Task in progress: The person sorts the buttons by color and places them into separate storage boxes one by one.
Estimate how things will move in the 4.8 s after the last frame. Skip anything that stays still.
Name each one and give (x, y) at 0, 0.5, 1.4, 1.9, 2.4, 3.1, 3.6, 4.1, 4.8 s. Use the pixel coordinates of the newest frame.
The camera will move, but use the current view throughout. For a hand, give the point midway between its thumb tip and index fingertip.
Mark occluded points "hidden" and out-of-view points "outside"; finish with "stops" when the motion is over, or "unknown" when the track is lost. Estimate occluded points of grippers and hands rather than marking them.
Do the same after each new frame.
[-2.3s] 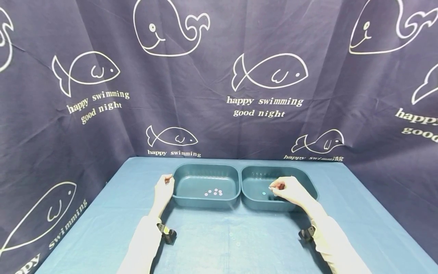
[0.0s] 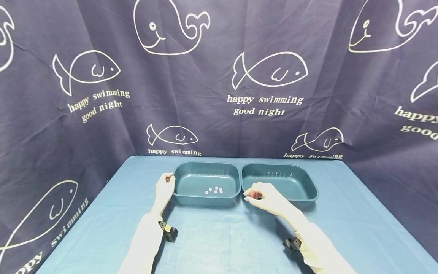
right hand: (250, 199) (245, 206) (242, 220) (242, 226) (243, 233) (245, 241) (245, 241) (244, 242) (244, 235)

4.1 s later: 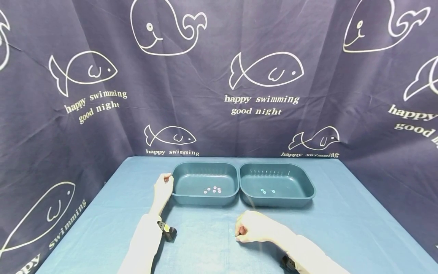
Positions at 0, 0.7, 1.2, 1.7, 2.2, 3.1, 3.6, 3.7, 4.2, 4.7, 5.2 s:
small light blue button: (237, 240) (237, 234) (238, 224) (240, 216) (240, 211) (244, 203) (247, 197) (248, 195) (253, 189) (257, 186) (258, 185)
right hand: (242, 240) (242, 234) (244, 225) (245, 218) (246, 213) (250, 205) (254, 199) (255, 198) (258, 192) (262, 188) (264, 188)

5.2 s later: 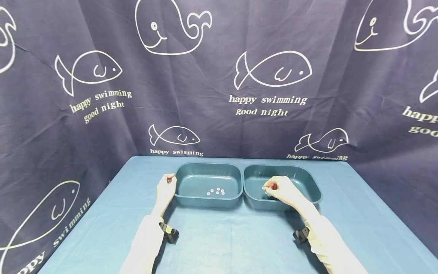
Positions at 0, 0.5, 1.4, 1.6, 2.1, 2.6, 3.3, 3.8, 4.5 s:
small light blue button: (263, 188) (263, 187) (262, 197) stops
right hand: (269, 190) (269, 189) (270, 190) (269, 189) (263, 192) (258, 201) (247, 220) (243, 228) (243, 232)

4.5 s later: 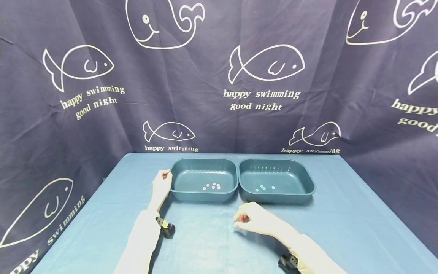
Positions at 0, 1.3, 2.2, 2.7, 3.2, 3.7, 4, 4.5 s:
small light blue button: (232, 231) (231, 232) (231, 223) (232, 214) (235, 206) (238, 197) (242, 191) (249, 186)
right hand: (239, 225) (235, 233) (237, 222) (240, 216) (241, 208) (244, 199) (248, 194) (255, 189)

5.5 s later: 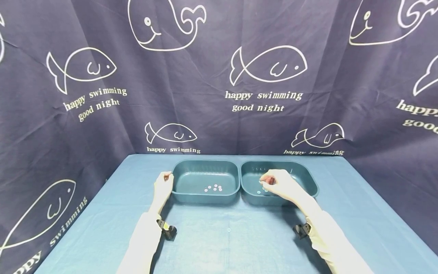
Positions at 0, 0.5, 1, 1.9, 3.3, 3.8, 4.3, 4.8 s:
small light blue button: (260, 182) (263, 180) (268, 180) (277, 182) (279, 188) stops
right hand: (266, 185) (269, 183) (274, 183) (283, 184) (288, 184) (285, 183) (273, 185) (261, 191)

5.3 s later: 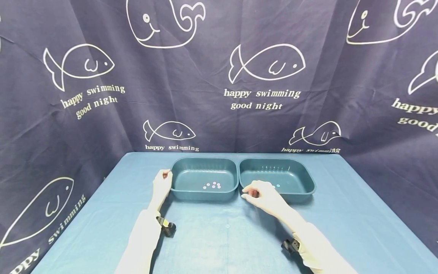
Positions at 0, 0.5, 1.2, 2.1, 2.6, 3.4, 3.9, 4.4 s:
right hand: (247, 196) (239, 202) (230, 212) (231, 223) (232, 227) stops

